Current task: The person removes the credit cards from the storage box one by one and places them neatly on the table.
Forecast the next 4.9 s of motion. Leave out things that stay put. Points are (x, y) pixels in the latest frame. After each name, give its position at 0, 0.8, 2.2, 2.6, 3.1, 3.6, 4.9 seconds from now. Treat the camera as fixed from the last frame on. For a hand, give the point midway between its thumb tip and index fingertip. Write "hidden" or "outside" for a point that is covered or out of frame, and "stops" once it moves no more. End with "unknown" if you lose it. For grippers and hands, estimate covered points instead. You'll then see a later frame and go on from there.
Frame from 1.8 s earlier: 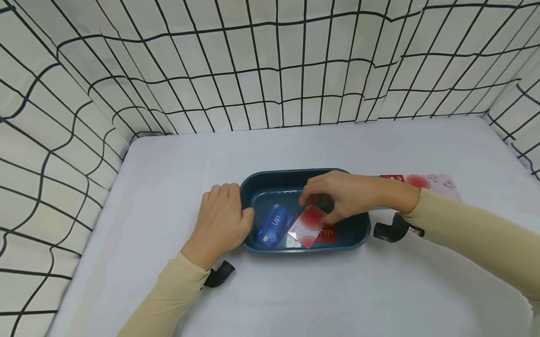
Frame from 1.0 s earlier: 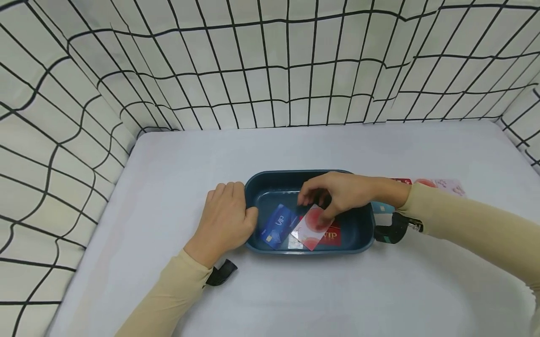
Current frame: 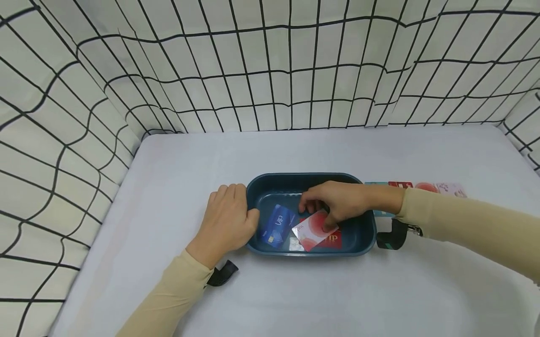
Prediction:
pink-white card with red circles: (315, 230) (317, 234) (325, 233) (325, 232) (325, 228) (327, 226) (357, 218)
right hand: (302, 222) (302, 224) (304, 222) (305, 221) (305, 217) (309, 213) (341, 203)

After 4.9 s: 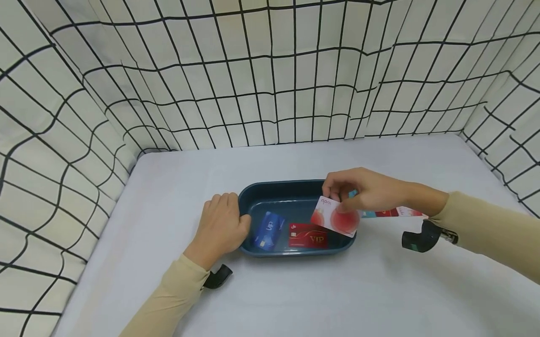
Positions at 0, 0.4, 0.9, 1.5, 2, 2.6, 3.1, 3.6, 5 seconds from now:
pink-white card with red circles: (336, 216) (346, 218) (361, 219) (372, 218) (379, 217) (380, 223) (376, 228) (373, 232) (372, 236)
right hand: (322, 204) (333, 205) (350, 205) (363, 203) (371, 202) (373, 209) (371, 216) (369, 221) (370, 227)

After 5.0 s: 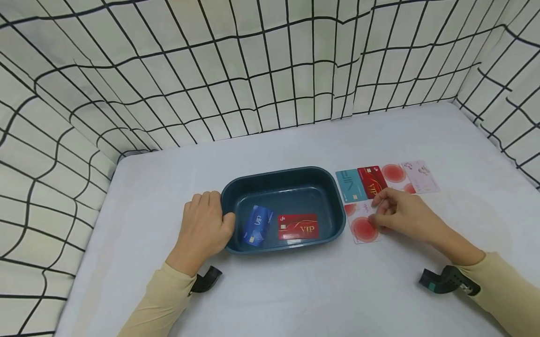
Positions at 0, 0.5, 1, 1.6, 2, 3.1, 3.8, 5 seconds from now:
right hand: (360, 213) (359, 212) (359, 215) (357, 207) (348, 198) (292, 201) (280, 212) (276, 220)

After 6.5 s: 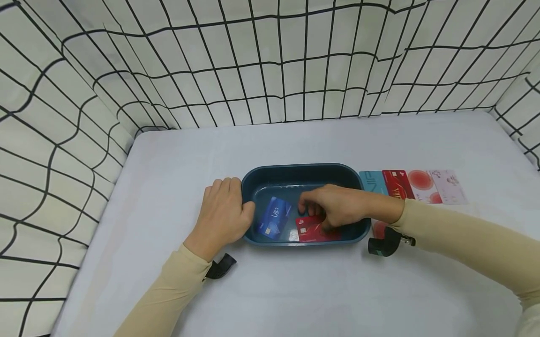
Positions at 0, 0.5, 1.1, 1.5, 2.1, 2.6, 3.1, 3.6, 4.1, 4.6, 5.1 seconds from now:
red VIP card: (318, 228) (316, 225) (321, 228) (321, 228) (319, 229) (319, 230) (317, 229) (318, 225) (322, 220) (335, 211) (347, 209)
right hand: (300, 222) (297, 221) (300, 222) (299, 222) (299, 220) (300, 220) (298, 218) (302, 214) (309, 208) (323, 197) (337, 193)

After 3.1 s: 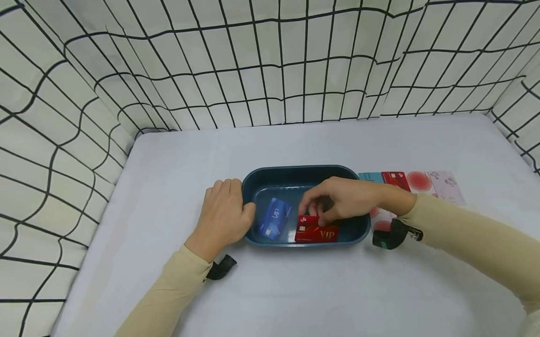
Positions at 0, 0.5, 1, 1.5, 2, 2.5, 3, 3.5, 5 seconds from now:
red VIP card: (317, 229) (318, 225) (323, 221) (335, 212) (347, 209) (363, 206) (377, 208) (384, 210) (412, 218)
right hand: (298, 219) (303, 215) (309, 209) (323, 197) (336, 194) (354, 189) (367, 191) (375, 194) (404, 203)

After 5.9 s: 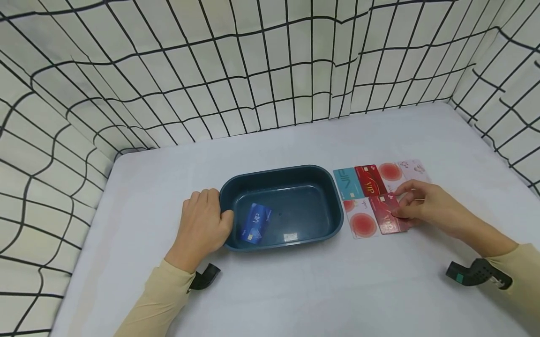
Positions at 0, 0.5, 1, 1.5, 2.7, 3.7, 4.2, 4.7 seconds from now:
red VIP card: (389, 213) (389, 214) (387, 215) (380, 220) stops
right hand: (381, 203) (382, 197) (381, 199) (385, 196) (337, 174) (284, 169) (263, 171) (246, 187)

